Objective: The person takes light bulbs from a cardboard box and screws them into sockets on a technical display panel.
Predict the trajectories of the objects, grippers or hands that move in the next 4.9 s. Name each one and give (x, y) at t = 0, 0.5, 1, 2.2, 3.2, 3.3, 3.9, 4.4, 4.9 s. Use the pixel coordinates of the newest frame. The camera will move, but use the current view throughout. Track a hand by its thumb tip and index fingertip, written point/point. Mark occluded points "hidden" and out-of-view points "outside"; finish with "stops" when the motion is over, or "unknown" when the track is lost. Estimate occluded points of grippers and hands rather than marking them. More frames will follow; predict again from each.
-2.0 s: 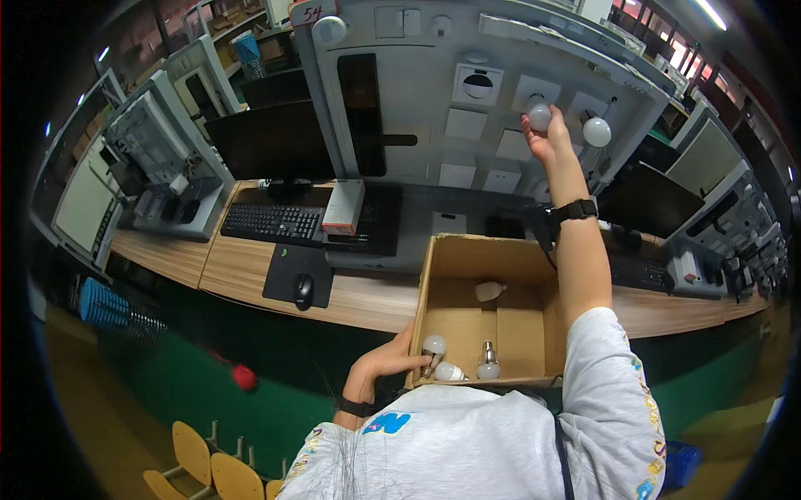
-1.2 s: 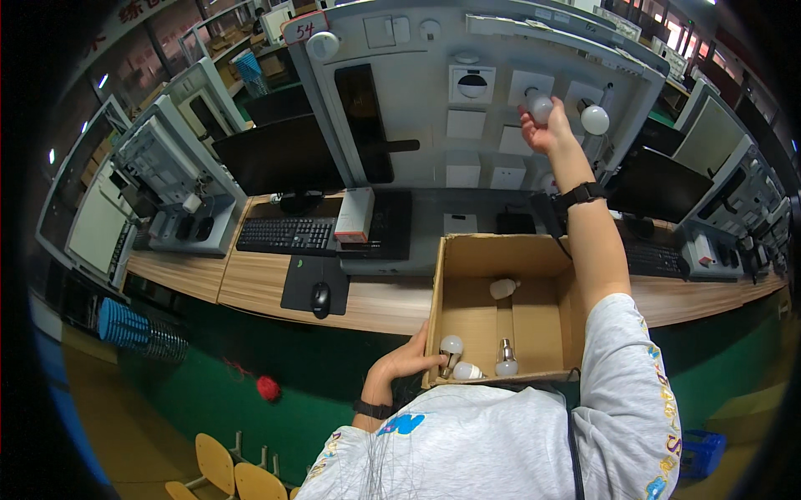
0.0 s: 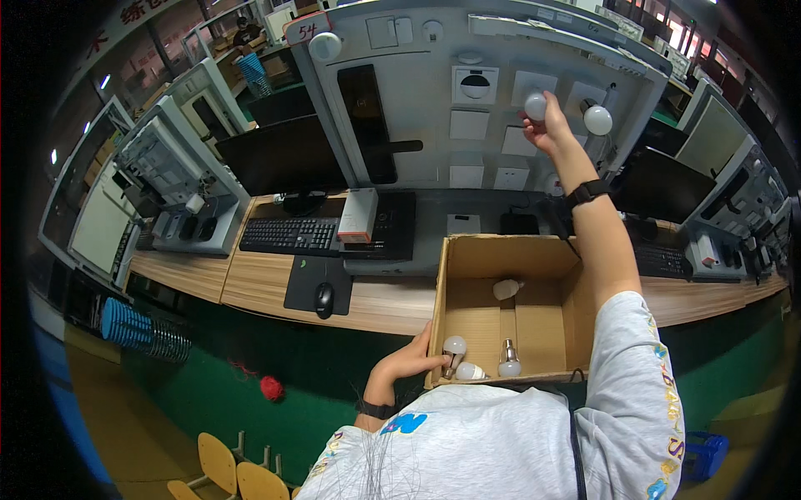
right hand: (547, 92)/(526, 107) (553, 90)/(533, 105) (552, 94)/(532, 110) (552, 93)/(528, 108) (556, 93)/(534, 105) (552, 91)/(534, 107) (551, 91)/(538, 109) (560, 92)/(545, 107) (532, 99)/(556, 102)

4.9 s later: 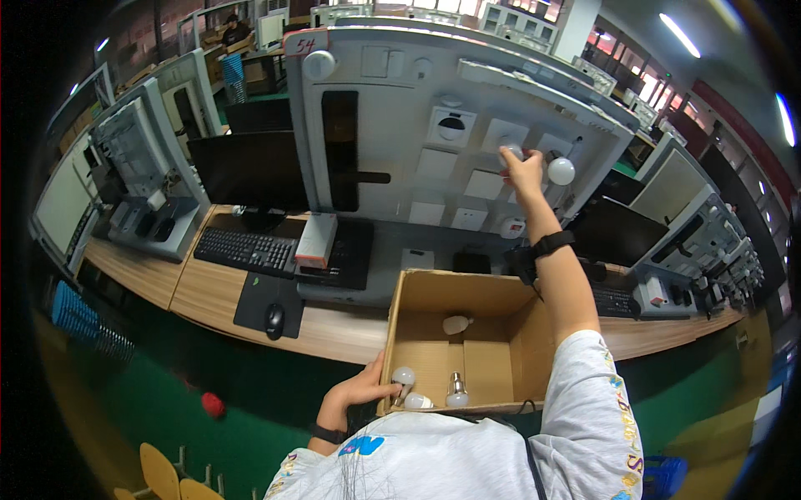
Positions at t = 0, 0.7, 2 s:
right hand: (501, 146)/(522, 150) (495, 149)/(520, 146) (551, 258)/(546, 244)

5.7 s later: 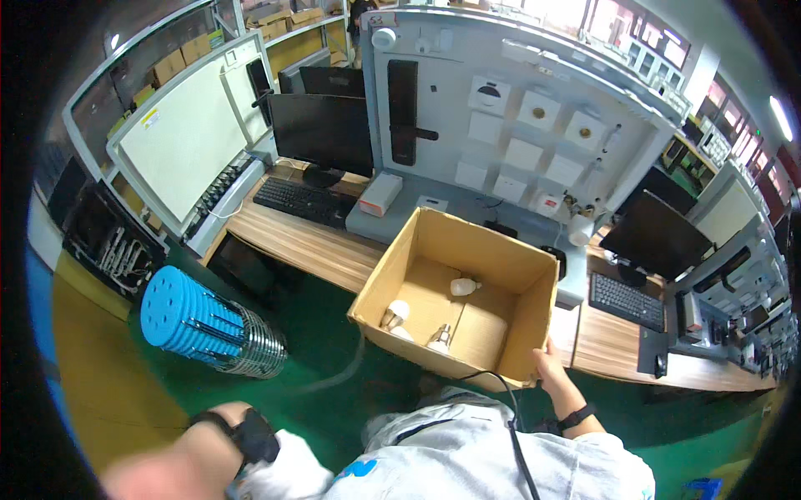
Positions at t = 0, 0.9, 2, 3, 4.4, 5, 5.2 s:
light bulb with silver neck: (439, 341) (434, 352) (609, 167) (597, 155) (613, 166) (598, 154) (597, 155)
right hand: (533, 351)/(537, 332) (435, 343)/(425, 339) (597, 166)/(619, 162) (593, 146)/(612, 165) (610, 170)/(634, 171) (615, 147)/(594, 157) (614, 147)/(596, 158)

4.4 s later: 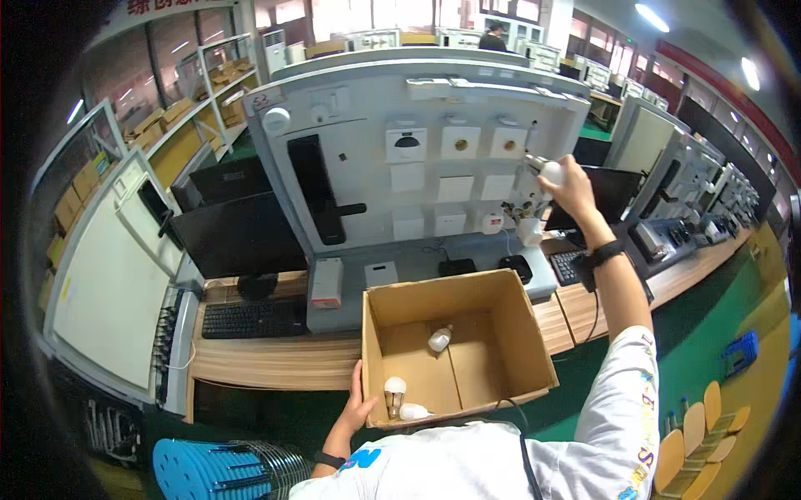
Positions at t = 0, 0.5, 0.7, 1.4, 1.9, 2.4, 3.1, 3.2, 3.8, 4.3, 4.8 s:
light bulb with silver neck: (547, 170) (521, 159) stops
right hand: (544, 174)/(566, 164) (534, 146)/(516, 162) (533, 146)/(518, 162) (523, 149)/(515, 168) (536, 151)/(517, 171) (529, 147)/(515, 170) (527, 149)/(517, 171) (524, 145)/(526, 166) (516, 150)/(513, 169) (422, 315)/(422, 315) (432, 354)/(427, 339)

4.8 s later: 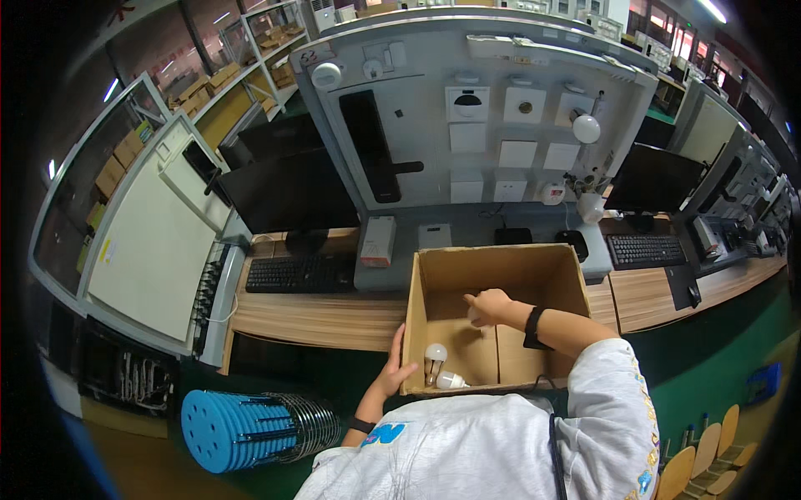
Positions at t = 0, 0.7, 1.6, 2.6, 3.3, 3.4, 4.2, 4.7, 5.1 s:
cardboard box: (496, 321) (490, 320) (490, 319) (489, 319) (487, 318) (486, 318) (489, 319) (485, 336) (488, 320)
white light bulb: (478, 315) (533, 120) stops
right hand: (478, 320)/(475, 304) (524, 121)/(548, 122) (537, 112)/(548, 133) (537, 109)/(534, 137) (551, 115)/(515, 129) (550, 115)/(520, 135) (535, 111)/(546, 122) (517, 113)/(544, 111) (534, 104)/(542, 124)

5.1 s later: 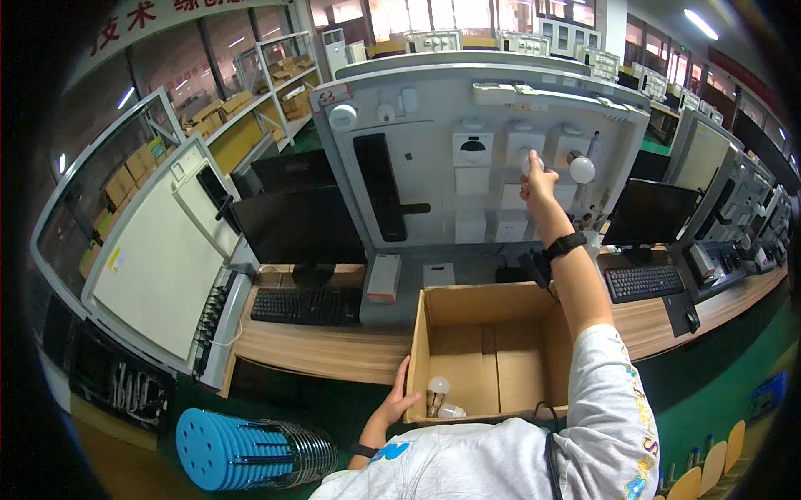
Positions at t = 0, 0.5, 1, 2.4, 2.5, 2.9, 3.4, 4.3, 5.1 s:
cardboard box: (488, 357) (495, 357) (498, 361) (398, 427) (375, 449) outside outside (191, 497) (138, 429)
left hand: (419, 396)/(407, 358) (417, 401)/(405, 363) (418, 401)/(409, 360) (383, 494)/(379, 493) outside outside outside outside (135, 461)/(139, 466)
right hand: (532, 150)/(540, 169) (542, 188)/(534, 195) (682, 396)/(673, 413) (476, 376)/(471, 372) (440, 393)/(439, 387) (309, 476)/(301, 472) (276, 497)/(281, 490) (202, 463)/(206, 462) (153, 415)/(158, 410)

